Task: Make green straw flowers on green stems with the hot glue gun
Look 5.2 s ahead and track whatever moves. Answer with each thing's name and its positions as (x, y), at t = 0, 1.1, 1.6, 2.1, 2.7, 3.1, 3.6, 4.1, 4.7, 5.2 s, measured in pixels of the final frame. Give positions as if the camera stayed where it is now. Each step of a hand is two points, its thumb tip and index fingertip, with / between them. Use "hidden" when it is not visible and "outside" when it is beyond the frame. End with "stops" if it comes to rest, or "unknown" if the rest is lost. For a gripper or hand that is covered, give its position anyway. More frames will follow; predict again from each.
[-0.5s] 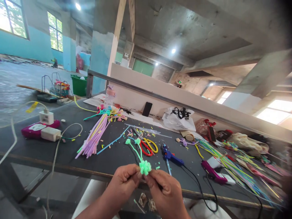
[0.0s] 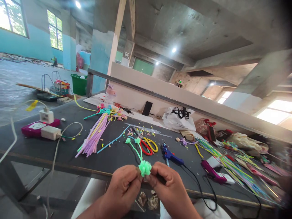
green pipe-cleaner flower with stem: (145, 168) (142, 163) (142, 162) (142, 164) (144, 165) (143, 163) (150, 163) (148, 164) (148, 166) (150, 167)
left hand: (138, 175)/(133, 189) (134, 172)/(131, 186) (135, 172)/(132, 188) (135, 174)/(133, 188) (137, 175)/(136, 188) (137, 172)/(137, 182) (146, 172)/(148, 176) (140, 171)/(144, 180) (146, 166)/(151, 162) (151, 178)/(149, 176)
right hand: (146, 176)/(150, 185) (141, 177)/(142, 189) (138, 170)/(146, 175) (140, 171)/(147, 179) (142, 173)/(150, 179) (140, 168)/(144, 172) (148, 170)/(153, 177) (146, 170)/(149, 178) (150, 169)/(152, 176) (150, 174)/(150, 176)

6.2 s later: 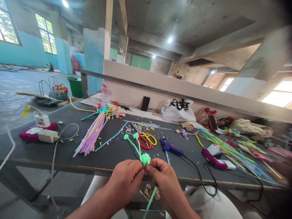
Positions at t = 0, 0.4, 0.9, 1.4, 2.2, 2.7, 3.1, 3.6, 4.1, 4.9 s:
green pipe-cleaner flower with stem: (145, 159) (145, 164) (145, 164) (148, 163) (150, 156) (148, 159) (150, 175) (145, 168) (151, 187) (143, 168)
left hand: (141, 171)/(140, 180) (147, 172)/(152, 163) (147, 173)/(147, 163) (150, 164)/(150, 160) (149, 164)/(153, 165) (145, 165)/(146, 165) (148, 179)/(141, 185) (142, 173)/(135, 177) (148, 191)/(138, 193) (143, 169)/(137, 179)
right hand: (143, 165)/(150, 171) (148, 171)/(148, 176) (145, 170)/(152, 181) (147, 170)/(151, 177) (149, 162)/(149, 166) (148, 165)/(148, 170) (147, 174)/(149, 180) (151, 178)/(146, 182) (148, 171)/(146, 176) (150, 187)/(146, 181)

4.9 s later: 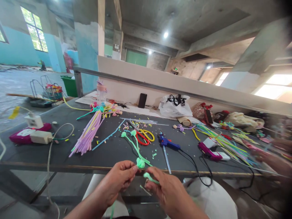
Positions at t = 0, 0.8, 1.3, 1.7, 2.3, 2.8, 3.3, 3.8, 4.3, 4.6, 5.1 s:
green pipe-cleaner flower with stem: (141, 164) (145, 166) (145, 164) (145, 162) (143, 164) (138, 163) (146, 176) (140, 162) (145, 165) stops
left hand: (140, 165)/(135, 175) (144, 170)/(141, 177) (145, 167)/(144, 172) (146, 172)/(144, 178) (146, 174)/(142, 180) (143, 177)/(142, 178) (139, 178)/(141, 190) (141, 175)/(137, 181) (142, 166)/(140, 176) (145, 168)/(144, 171) (146, 170)/(146, 174)
right hand: (148, 182)/(144, 177) (148, 180)/(147, 187) (147, 175)/(145, 186) (144, 179)/(142, 192) (146, 183)/(148, 198) (147, 177)/(150, 192) (146, 185)/(152, 201) (143, 181)/(144, 191) (150, 174)/(149, 183) (149, 173)/(148, 184) (146, 173)/(146, 189)

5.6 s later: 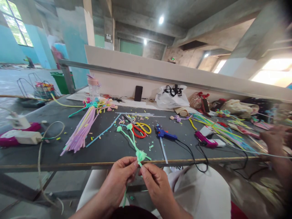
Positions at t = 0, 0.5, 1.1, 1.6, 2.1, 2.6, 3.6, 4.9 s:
green pipe-cleaner flower with stem: (141, 156) (146, 161) (143, 164) (143, 167) (142, 164) (141, 164) (138, 164) (147, 180)
left hand: (140, 163)/(141, 163) (138, 168)/(145, 170) (137, 168)/(137, 176) (138, 170)/(142, 177) (135, 170)/(138, 178) (136, 168)/(133, 178) (135, 167)/(133, 180) (142, 179)/(142, 194)
right hand: (143, 168)/(142, 179) (148, 170)/(150, 178) (147, 171)/(146, 165) (147, 169)/(142, 166) (146, 169)/(143, 171) (148, 169)/(146, 173) (137, 162)/(138, 167) (143, 174)/(145, 179)

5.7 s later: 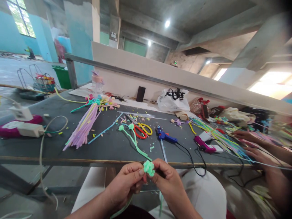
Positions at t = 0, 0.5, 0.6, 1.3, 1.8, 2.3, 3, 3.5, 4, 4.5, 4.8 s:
green pipe-cleaner flower with stem: (149, 168) (148, 167) (148, 167) (147, 173) (147, 177) (145, 166) (147, 163) (148, 165) (149, 163) (157, 162) (158, 162)
left hand: (145, 170)/(143, 182) (145, 172)/(143, 186) (145, 172)/(141, 187) (144, 177)/(143, 190) (143, 180)/(143, 195) (142, 171)/(142, 181) (142, 169)/(139, 181) (141, 173)/(139, 183) (144, 171)/(144, 179) (150, 169)/(150, 178) (151, 172)/(152, 179)
right hand: (145, 171)/(149, 177) (145, 172)/(147, 178) (145, 173)/(147, 177) (145, 172)/(147, 174) (144, 175)/(145, 175) (145, 170)/(145, 174) (141, 169)/(145, 170) (143, 170)/(145, 171) (145, 167)/(147, 169) (152, 166)/(155, 168) (154, 166)/(155, 171)

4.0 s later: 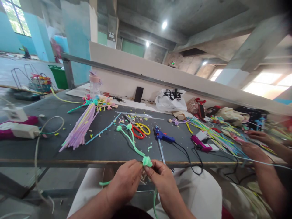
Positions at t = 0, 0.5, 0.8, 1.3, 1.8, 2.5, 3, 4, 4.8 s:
green pipe-cleaner flower with stem: (147, 162) (155, 161) (155, 161) (154, 161) (155, 163) (156, 166) (152, 163) (151, 172) (152, 164)
left hand: (141, 171)/(142, 178) (147, 168)/(148, 177) (148, 171)/(150, 178) (151, 166)/(152, 172) (150, 169)/(152, 174) (149, 171)/(152, 176) (144, 170)/(148, 175) (149, 178)/(147, 182) (148, 170)/(143, 177)
right hand: (143, 166)/(145, 168) (150, 165)/(153, 167) (152, 165)/(153, 170) (152, 167)/(152, 169) (153, 168)/(154, 172) (154, 170)/(158, 178) (156, 180)/(151, 182) (149, 180)/(144, 176) (147, 171)/(149, 173)

